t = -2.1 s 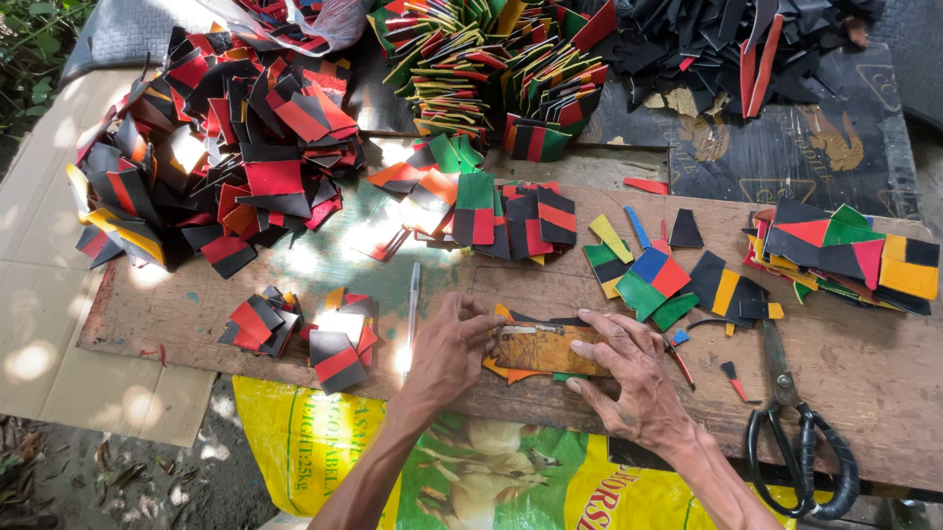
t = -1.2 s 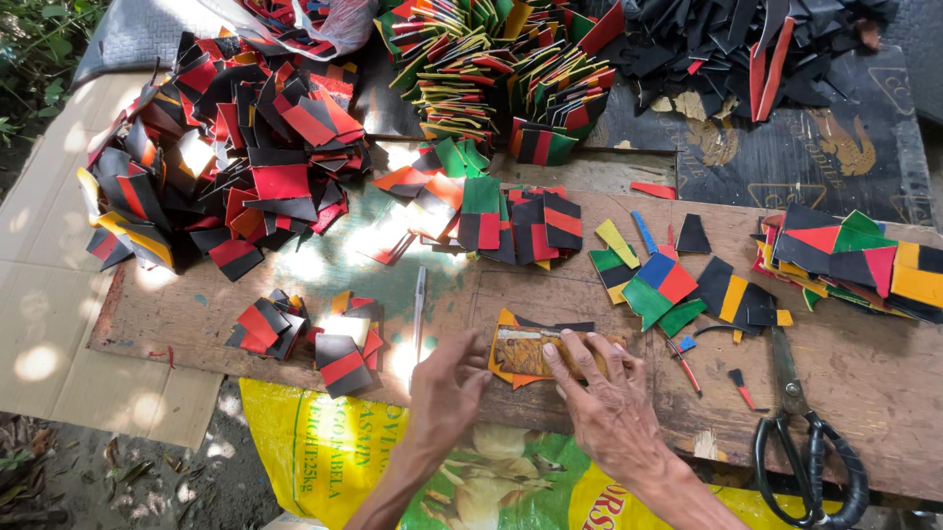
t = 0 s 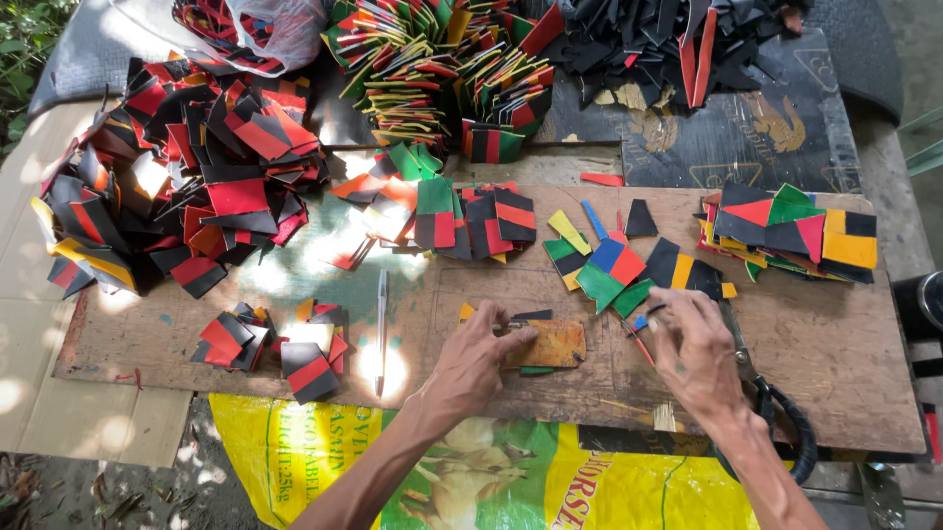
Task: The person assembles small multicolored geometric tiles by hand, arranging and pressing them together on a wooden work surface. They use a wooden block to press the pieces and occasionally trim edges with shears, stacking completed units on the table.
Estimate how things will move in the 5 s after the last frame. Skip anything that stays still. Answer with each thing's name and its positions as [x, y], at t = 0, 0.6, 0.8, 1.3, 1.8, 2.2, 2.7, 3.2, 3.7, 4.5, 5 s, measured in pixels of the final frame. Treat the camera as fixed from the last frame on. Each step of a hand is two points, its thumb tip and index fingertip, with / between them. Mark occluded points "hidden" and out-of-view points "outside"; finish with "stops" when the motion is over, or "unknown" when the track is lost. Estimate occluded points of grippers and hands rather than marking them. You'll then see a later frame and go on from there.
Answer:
worn orange-brown rectangular template block: [528, 343] [529, 351] [515, 359] [496, 353] [456, 350] stops
black tile with red stripe: [193, 271] [193, 271] [193, 271] [193, 271] [193, 271] [193, 271] [217, 263] [208, 294] [219, 290] [249, 263] [249, 263]
black tile with long red-orange wedge: [68, 274] [68, 274] [68, 274] [68, 274] [68, 274] [68, 274] [68, 274] [68, 274] [68, 274] [34, 296] [288, 277]
black tile with red triangle: hidden hidden hidden hidden hidden hidden hidden hidden [185, 306] [206, 275] [206, 275]
green, blue and red tile: [610, 274] [602, 250] [609, 236] stops
small green tile piece: [634, 297] [610, 280] [620, 263] stops
left hand: [491, 366]/[532, 335] [498, 377]/[535, 343] [501, 380]/[533, 348] [503, 378]/[487, 381] [454, 387]/[453, 385] [274, 386]/[285, 382] [206, 266]/[200, 272] [177, 303]/[189, 309] [192, 293]/[196, 289] [34, 291]/[28, 290] [244, 293]/[260, 271]
right hand: [656, 325]/[655, 291] [607, 303]/[622, 269] [609, 307]/[621, 283] unknown

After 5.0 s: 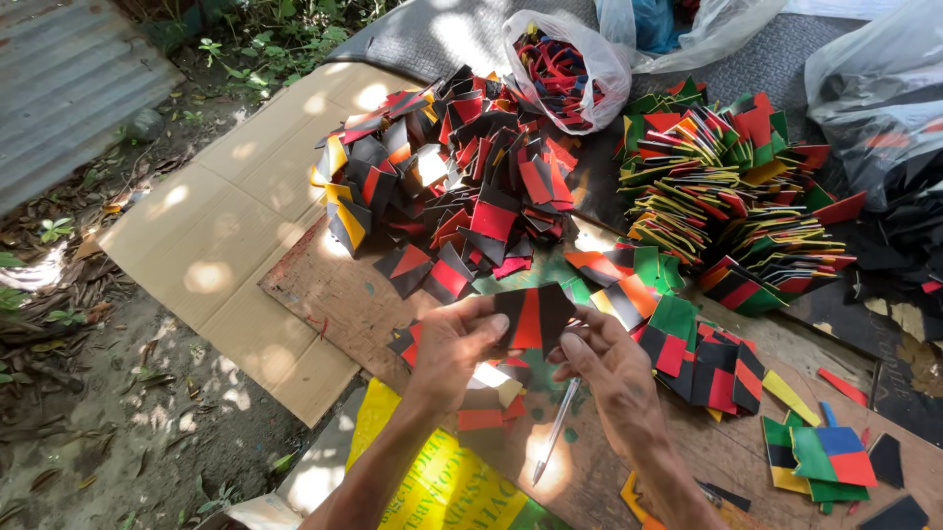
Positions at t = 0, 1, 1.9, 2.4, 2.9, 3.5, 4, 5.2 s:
worn orange-brown rectangular template block: [693, 515] [768, 528] [765, 529] [758, 527] outside stops
black tile with long red-orange wedge: [530, 318] outside outside outside outside outside outside outside
left hand: [502, 317]/[517, 302] [730, 526]/[749, 510] [732, 528]/[755, 509] outside outside/[786, 519] outside/[785, 512] outside outside
right hand: [574, 343]/[576, 316] outside outside outside outside outside outside outside

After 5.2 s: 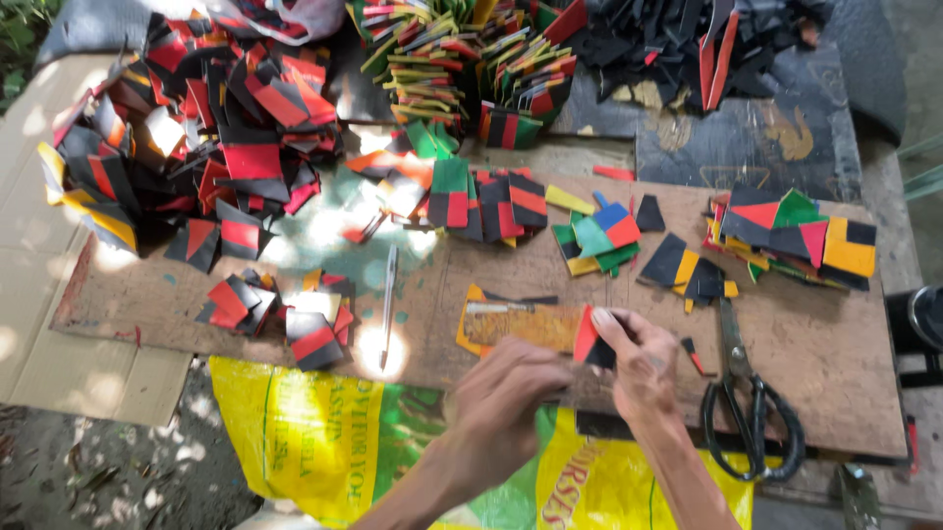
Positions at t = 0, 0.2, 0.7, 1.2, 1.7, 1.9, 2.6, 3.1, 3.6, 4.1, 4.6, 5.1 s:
black tile with long red-orange wedge: [595, 339] [611, 342] [614, 345] [616, 348] [587, 327] [585, 328] [584, 328] [584, 328] hidden hidden hidden hidden
left hand: [528, 379]/[542, 370] [355, 287]/[361, 269] [539, 343]/[555, 313] [545, 344]/[562, 304] [552, 338]/[559, 289] [548, 343]/[552, 297] [540, 341]/[561, 320] [541, 346]/[561, 323] [496, 330]/[519, 308] [464, 337]/[472, 287] [465, 337]/[479, 310] [466, 334]/[480, 311]
right hand: [600, 319]/[593, 318] [618, 338]/[616, 320] [620, 374]/[629, 325] [618, 379]/[629, 319] [580, 360]/[597, 286] [581, 359]/[597, 287] [602, 357]/[614, 304] [606, 353]/[615, 295] [578, 353]/[572, 324] [580, 354]/[571, 324] [595, 344]/[582, 325] [589, 346]/[573, 322]

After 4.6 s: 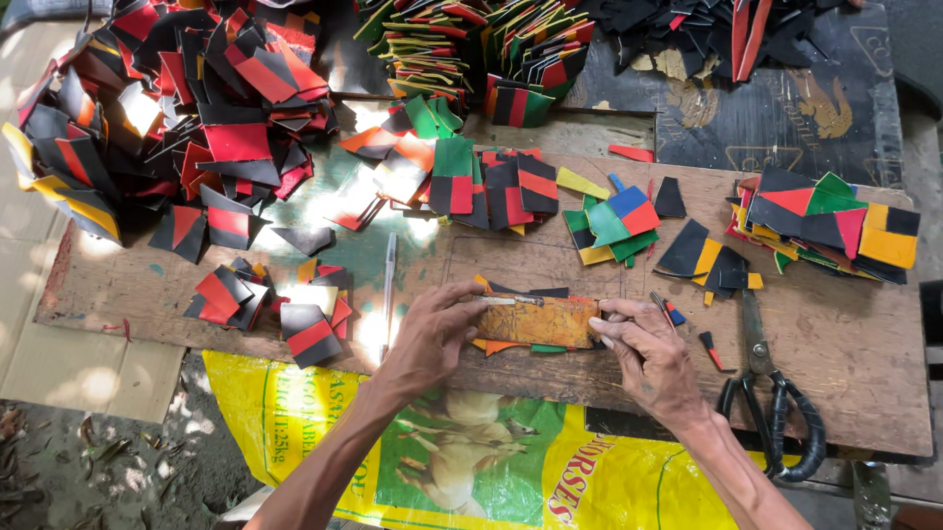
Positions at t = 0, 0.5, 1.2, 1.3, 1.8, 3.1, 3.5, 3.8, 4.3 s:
left hand: [471, 332]/[485, 304] [472, 330]/[486, 305] [475, 325]/[487, 300] [475, 325]/[488, 301] [476, 325]/[488, 301] [460, 323]/[472, 308] [478, 325]/[476, 316] [519, 284]/[518, 292] [549, 280]/[532, 294]
right hand: [610, 340]/[596, 320] [604, 342]/[587, 318] [568, 347]/[546, 320] [559, 352]/[545, 320] [565, 345]/[547, 318] [570, 340]/[560, 320] stops

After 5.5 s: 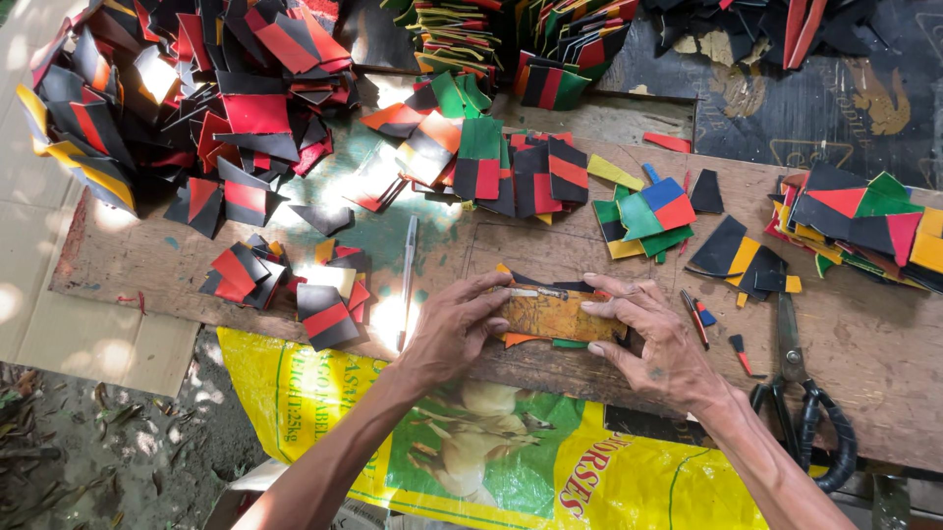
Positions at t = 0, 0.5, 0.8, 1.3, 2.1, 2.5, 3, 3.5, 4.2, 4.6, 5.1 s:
worn orange-brown rectangular template block: [560, 315] [562, 312] [562, 310] [551, 313] [549, 312] [540, 317] [593, 321] [541, 314] [546, 311] [549, 311] [558, 311]
left hand: [501, 323]/[509, 292] [502, 320]/[512, 291] [502, 319]/[512, 291] [485, 320]/[480, 272] [484, 334]/[484, 307] [511, 325]/[511, 311] [605, 287]/[592, 265] [497, 297]/[496, 278] [487, 316]/[489, 275] [481, 313]/[484, 272] [473, 314]/[477, 278]
right hand: [597, 353]/[587, 309] [597, 348]/[587, 305] [596, 345]/[587, 307] [581, 354]/[546, 306] [591, 338]/[574, 313] [592, 332]/[585, 321] [599, 326]/[591, 316] [598, 332]/[563, 316] [573, 357]/[572, 318] [571, 358]/[550, 310] [563, 367]/[534, 309]

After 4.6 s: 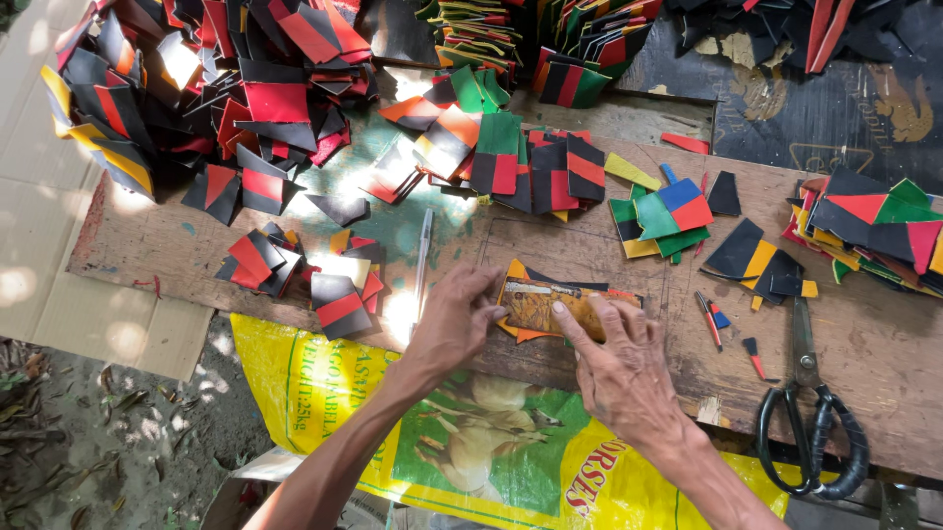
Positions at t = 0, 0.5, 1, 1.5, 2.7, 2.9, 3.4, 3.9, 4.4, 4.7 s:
worn orange-brown rectangular template block: [563, 311] [572, 311] [584, 318] [588, 316] [583, 313] [579, 313] [574, 308] [579, 316] stops
left hand: [494, 310]/[499, 270] [486, 311]/[490, 276] [519, 326]/[524, 295] [536, 341]/[575, 307] [502, 330]/[550, 304] [503, 334]/[548, 308] [507, 317]/[514, 246] [513, 320]/[522, 264] [439, 316]/[418, 310] [460, 321]/[447, 314]
right hand: [583, 358]/[564, 310] [575, 367]/[548, 308] [575, 369]/[557, 311] [642, 357]/[657, 316] [641, 352]/[618, 307] [631, 359]/[606, 311] [596, 342]/[572, 291] [572, 353]/[540, 293] [567, 355]/[536, 295] [558, 348]/[542, 298]

